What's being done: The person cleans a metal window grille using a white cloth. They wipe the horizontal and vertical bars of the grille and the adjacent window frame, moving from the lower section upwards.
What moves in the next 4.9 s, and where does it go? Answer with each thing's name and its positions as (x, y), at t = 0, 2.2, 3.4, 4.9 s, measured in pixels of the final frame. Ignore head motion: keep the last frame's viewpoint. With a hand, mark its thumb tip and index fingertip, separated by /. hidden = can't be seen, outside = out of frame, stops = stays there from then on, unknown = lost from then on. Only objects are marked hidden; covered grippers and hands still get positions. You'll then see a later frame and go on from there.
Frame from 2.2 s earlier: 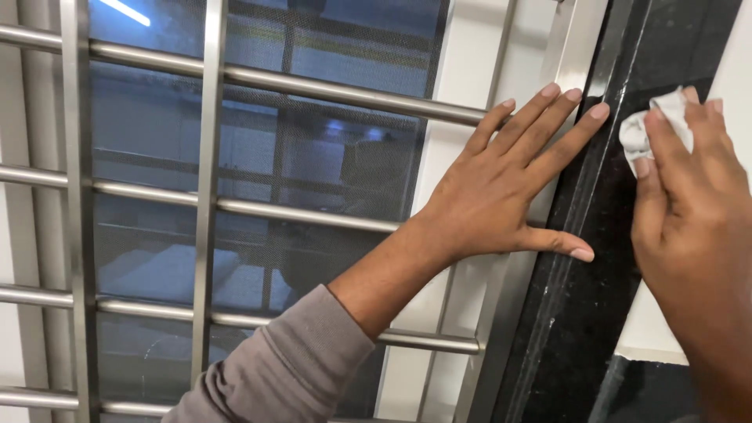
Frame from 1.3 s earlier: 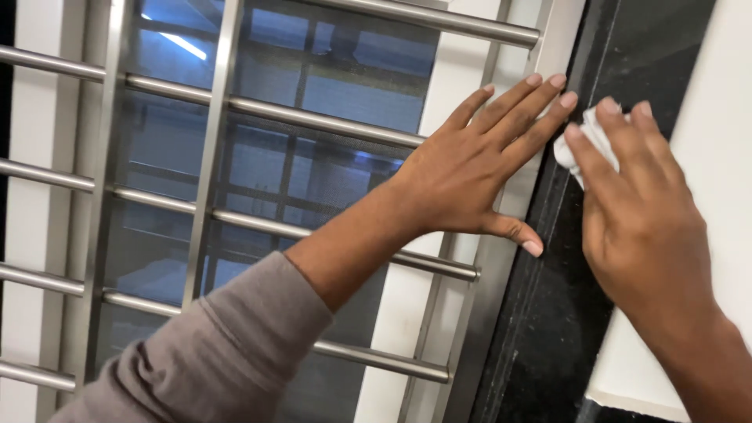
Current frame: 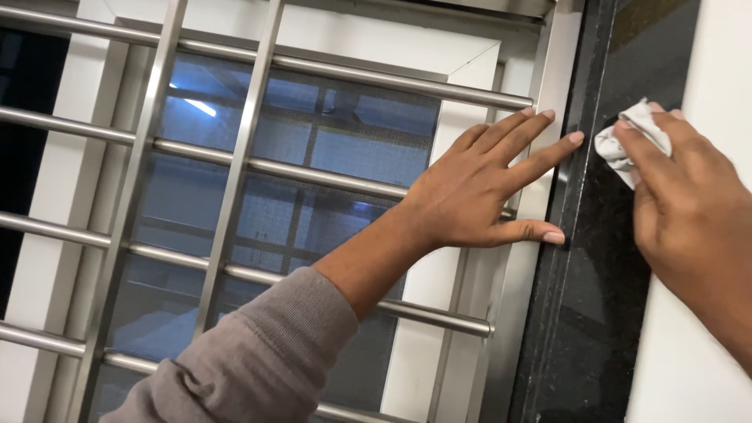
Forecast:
crumpled white cloth: (629, 141) (565, 102) (490, 99) (517, 95)
left hand: (558, 244)/(578, 139) (406, 192)/(421, 108) (399, 186)/(405, 111) (389, 168)/(383, 75)
right hand: (644, 173)/(623, 126) (567, 132)/(567, 108) (510, 110)/(487, 84) (522, 94)/(518, 85)

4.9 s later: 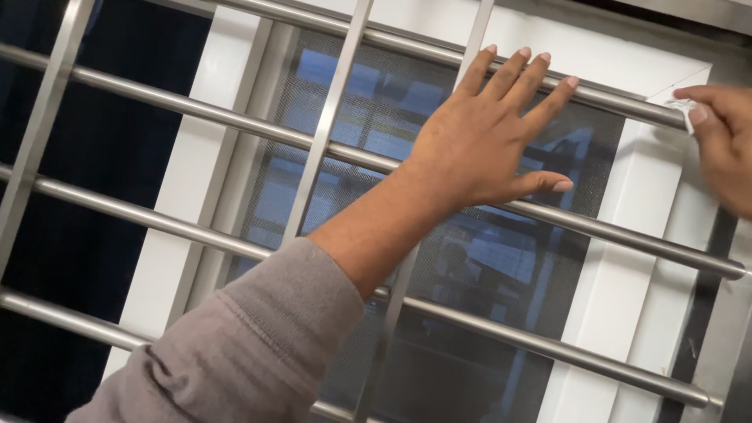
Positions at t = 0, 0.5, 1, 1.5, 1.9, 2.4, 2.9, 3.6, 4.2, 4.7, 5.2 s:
crumpled white cloth: (686, 112) (646, 113) (627, 107) (613, 119) (629, 124) (613, 107) (584, 103) (565, 90) (554, 89) hidden hidden
left hand: (570, 190)/(574, 78) (568, 194)/(569, 80) (561, 187)/(568, 80) (554, 180)/(567, 82) (549, 113)/(529, 1) (505, 109)/(482, 10) (480, 121)/(483, 29) (475, 130)/(483, 33) (501, 88)/(450, 29) (480, 109)/(444, 39) (465, 115)/(448, 20)
right hand: (700, 112)/(686, 100) (659, 134)/(649, 93) (643, 125)/(635, 85) (629, 118)/(611, 86) (641, 128)/(636, 92) (621, 118)/(627, 73) (612, 109)/(601, 78) (585, 104)/(577, 70) (568, 90)/(563, 61) unknown

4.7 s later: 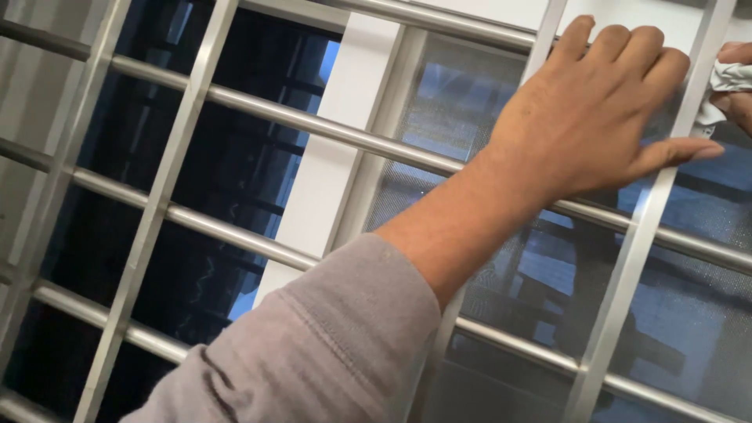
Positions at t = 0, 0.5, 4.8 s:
left hand: (715, 149)/(661, 60) (682, 153)/(682, 38) (632, 124)/(663, 39)

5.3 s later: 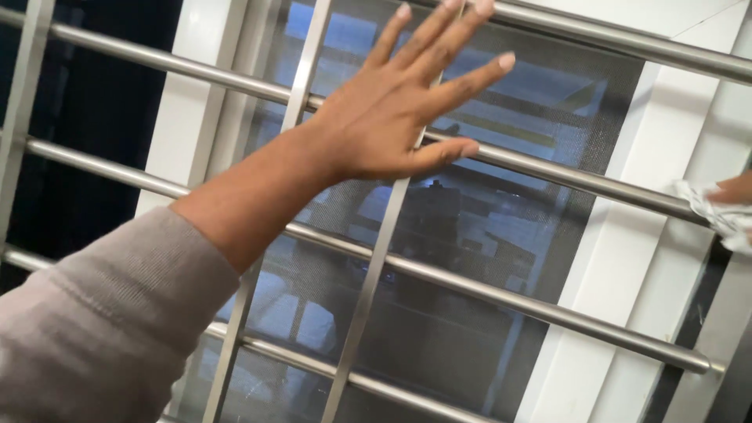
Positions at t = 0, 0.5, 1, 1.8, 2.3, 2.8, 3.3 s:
crumpled white cloth: hidden hidden (671, 222) (664, 211) (666, 203) (596, 192) (590, 188)
left hand: (473, 142)/(503, 56) (460, 140)/(468, 30) (465, 133)/(484, 50) (449, 153)/(483, 54) (439, 165)/(465, 78) (428, 164)/(455, 80) (434, 170)/(451, 62)

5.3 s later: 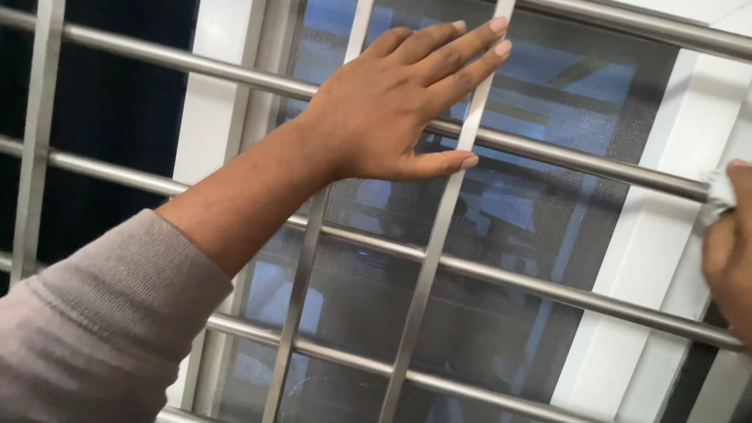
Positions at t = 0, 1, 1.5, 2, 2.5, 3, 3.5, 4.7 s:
crumpled white cloth: (719, 195) (516, 132) (644, 166) outside (599, 179) (509, 130) (508, 45) (455, 152)
left hand: (472, 155)/(496, 49) (465, 169)/(485, 52) (453, 170)/(465, 64) (460, 176)/(478, 49) (484, 185)/(494, 67) (483, 186)/(470, 102) (471, 185)/(440, 118) (383, 164)/(397, 77)
right hand: (739, 211)/(731, 191) (526, 137)/(516, 131) (653, 166)/(639, 162) outside (616, 208)/(599, 174) (511, 156)/(498, 113) (514, 68)/(508, 37) (483, 157)/(448, 132)

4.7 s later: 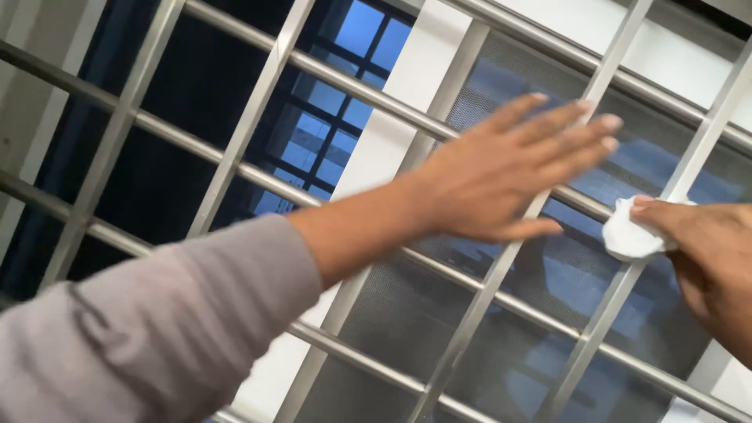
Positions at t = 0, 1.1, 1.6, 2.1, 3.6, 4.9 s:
crumpled white cloth: (635, 230) (619, 221) (606, 214) (611, 215) (559, 188) (513, 144)
left hand: (563, 228)/(609, 146) (542, 258)/(555, 159) (553, 225)/(528, 159) (565, 214)/(518, 168) (542, 172)/(627, 110) (482, 156)/(484, 142)
right hand: (664, 241)/(640, 211) (614, 218)/(585, 189) (629, 230)/(612, 199) (608, 224)/(591, 194) (565, 196)/(573, 175) unknown

